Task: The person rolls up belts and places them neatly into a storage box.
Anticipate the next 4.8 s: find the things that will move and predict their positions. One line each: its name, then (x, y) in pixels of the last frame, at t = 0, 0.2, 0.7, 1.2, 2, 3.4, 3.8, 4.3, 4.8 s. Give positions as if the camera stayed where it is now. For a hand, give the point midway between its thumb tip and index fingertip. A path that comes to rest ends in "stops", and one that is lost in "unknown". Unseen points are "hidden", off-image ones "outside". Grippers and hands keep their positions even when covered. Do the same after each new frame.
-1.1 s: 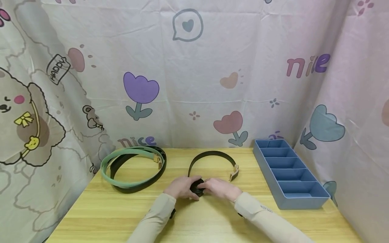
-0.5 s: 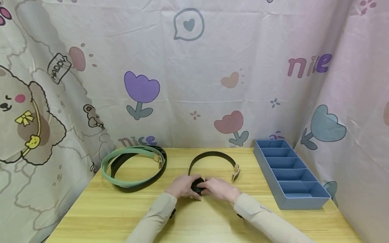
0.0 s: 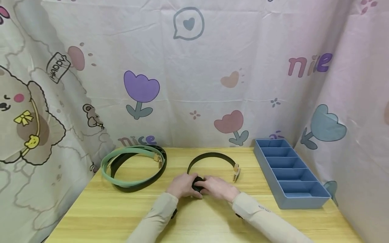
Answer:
left hand: (196, 192) (196, 191) (195, 191) (193, 192) (197, 187) (193, 185) stops

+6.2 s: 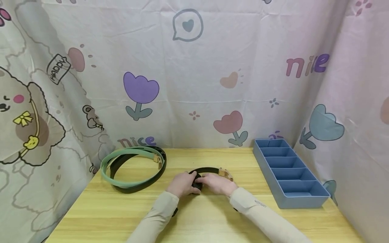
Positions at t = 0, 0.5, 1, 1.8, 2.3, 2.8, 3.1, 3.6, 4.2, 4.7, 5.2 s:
black belt with gold buckle: (198, 182) (199, 180) (199, 179) (198, 178) (199, 177) (200, 177) (200, 177) (201, 179) (200, 180) (200, 178) (204, 178)
left hand: (194, 187) (194, 188) (196, 185) (195, 183) (196, 184) (199, 183) (199, 184) (198, 183) (196, 186) (200, 185) (204, 183)
right hand: (194, 186) (194, 190) (194, 188) (193, 188) (195, 185) (196, 185) (195, 184) (200, 188) (198, 191) (197, 188) (203, 181)

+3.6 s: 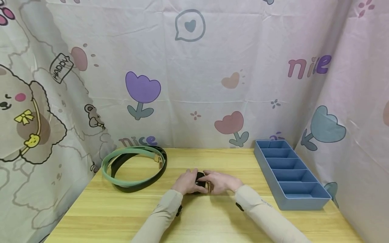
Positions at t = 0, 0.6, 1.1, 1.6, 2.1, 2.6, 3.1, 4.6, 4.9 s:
black belt with gold buckle: (201, 180) (200, 180) (201, 177) (205, 176) (225, 166) (249, 154) (269, 147) hidden (279, 161)
left hand: (199, 183) (197, 186) (200, 185) (204, 183) (217, 174) (239, 190) (266, 201) (282, 210) (282, 210)
right hand: (200, 188) (198, 191) (198, 189) (204, 181) (225, 172) (247, 162) (268, 157) unknown

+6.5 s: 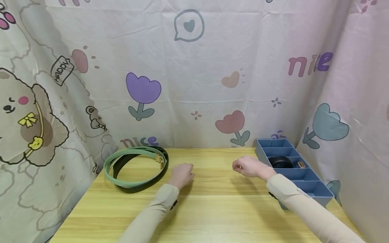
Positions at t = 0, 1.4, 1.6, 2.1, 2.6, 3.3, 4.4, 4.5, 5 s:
green belt with gold buckle: (134, 169) (134, 169) (134, 168) (136, 158) (163, 155) (209, 169) (215, 177) stops
left hand: (187, 175) (158, 163) (159, 162) (158, 159) (183, 164) (205, 196) (200, 194) (198, 191) (186, 175)
right hand: (232, 172) (212, 186) (213, 187) (213, 187) (213, 185) (227, 170) (239, 172) (242, 171) (247, 174)

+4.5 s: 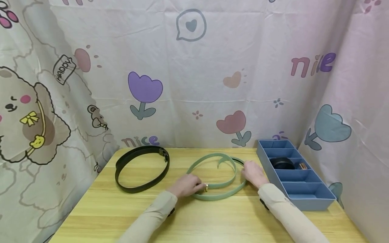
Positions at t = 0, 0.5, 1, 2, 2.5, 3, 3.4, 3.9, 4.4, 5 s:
green belt with gold buckle: (215, 178) (215, 176) (214, 175) (215, 174) (221, 175) stops
left hand: (199, 191) (186, 175) (190, 169) (203, 201) (186, 190) (192, 177) (205, 198) (196, 203) (205, 201) (199, 203)
right hand: (243, 172) (248, 175) (245, 179) (224, 176) (231, 177) (228, 176) (229, 179) (227, 178) (215, 190) (220, 184)

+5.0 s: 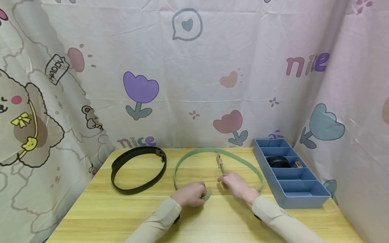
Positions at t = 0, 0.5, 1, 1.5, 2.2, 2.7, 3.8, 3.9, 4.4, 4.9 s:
left hand: (197, 203) (199, 202) (205, 201) (203, 201) (204, 198) (205, 199) (201, 196) stops
right hand: (218, 184) (221, 181) (209, 196) (209, 199) (212, 196) (210, 196) (208, 196) stops

